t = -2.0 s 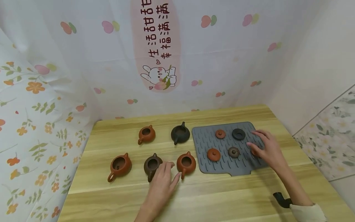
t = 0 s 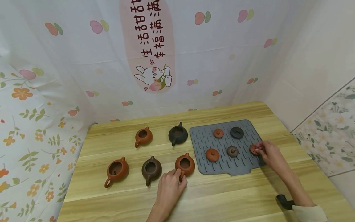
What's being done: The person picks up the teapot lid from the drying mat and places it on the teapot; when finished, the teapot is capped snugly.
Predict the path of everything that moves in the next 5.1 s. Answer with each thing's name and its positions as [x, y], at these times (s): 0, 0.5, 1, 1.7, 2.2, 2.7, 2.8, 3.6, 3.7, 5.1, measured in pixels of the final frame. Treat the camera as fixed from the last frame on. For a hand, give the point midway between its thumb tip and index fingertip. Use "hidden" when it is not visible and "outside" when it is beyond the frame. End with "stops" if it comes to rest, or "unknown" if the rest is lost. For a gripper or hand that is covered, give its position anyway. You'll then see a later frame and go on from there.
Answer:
red clay teapot lid: [255, 149] [253, 149] [250, 148] [246, 147] [240, 147] [235, 147] [234, 146] [225, 146] [224, 146] [206, 152]
right hand: [259, 149] [257, 148] [255, 148] [250, 148] [245, 147] [239, 147] [238, 146] [229, 146] [228, 146] [209, 151]

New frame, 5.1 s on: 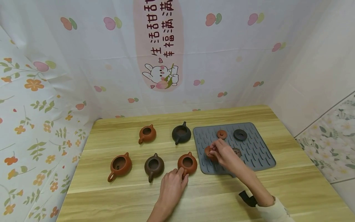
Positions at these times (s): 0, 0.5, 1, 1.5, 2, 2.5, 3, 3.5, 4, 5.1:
red clay teapot lid: [210, 152] [201, 156] [193, 159] [189, 162] stops
left hand: [187, 176] [187, 176] [188, 176] [187, 177] [187, 176] [187, 176] [187, 178] [154, 168] [150, 175] [152, 178]
right hand: [213, 151] [204, 156] [196, 158] [193, 160] [191, 161] [189, 162] [192, 159] [226, 149] [240, 154] [240, 153]

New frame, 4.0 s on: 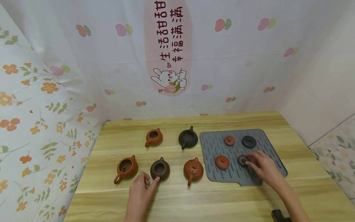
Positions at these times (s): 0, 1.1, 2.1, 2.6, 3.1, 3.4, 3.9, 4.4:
dark brown teapot lid: [243, 160] [243, 160] [243, 160] [242, 159] [235, 154] [230, 152] [223, 151] [215, 150]
right hand: [248, 161] [249, 160] [245, 162] [244, 160] [237, 155] [232, 154] [225, 152] [215, 152]

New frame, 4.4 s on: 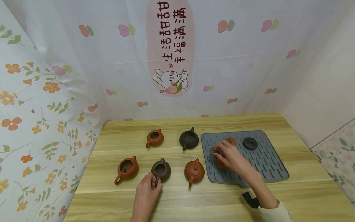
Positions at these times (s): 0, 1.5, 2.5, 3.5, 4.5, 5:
dark brown teapot lid: [216, 152] [196, 150] [180, 156] [163, 165] [160, 168] [159, 170]
right hand: [216, 153] [197, 152] [181, 157] [164, 165] [160, 168] [160, 170]

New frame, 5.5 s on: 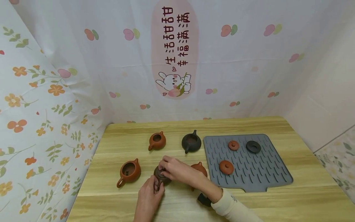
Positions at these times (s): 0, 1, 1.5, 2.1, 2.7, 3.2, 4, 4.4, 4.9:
large red clay teapot lid: [226, 167] [226, 167] [226, 167] [226, 167] [226, 166] [226, 166] [218, 160] [210, 158] [203, 158]
left hand: [161, 186] [122, 174] [124, 177] [123, 180] stops
right hand: [162, 172] [217, 156] [223, 163] [227, 167] [228, 167] [228, 166] [220, 160] [213, 158] [206, 158]

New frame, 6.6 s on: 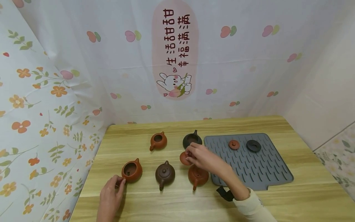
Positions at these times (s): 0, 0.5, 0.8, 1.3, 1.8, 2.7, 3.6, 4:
large red clay teapot lid: [186, 158] [181, 158] [179, 159] [174, 160] [168, 162] [157, 163] [140, 164] [137, 165]
right hand: [188, 159] [183, 159] [180, 159] [176, 161] [170, 161] [158, 163] [142, 164] [139, 164]

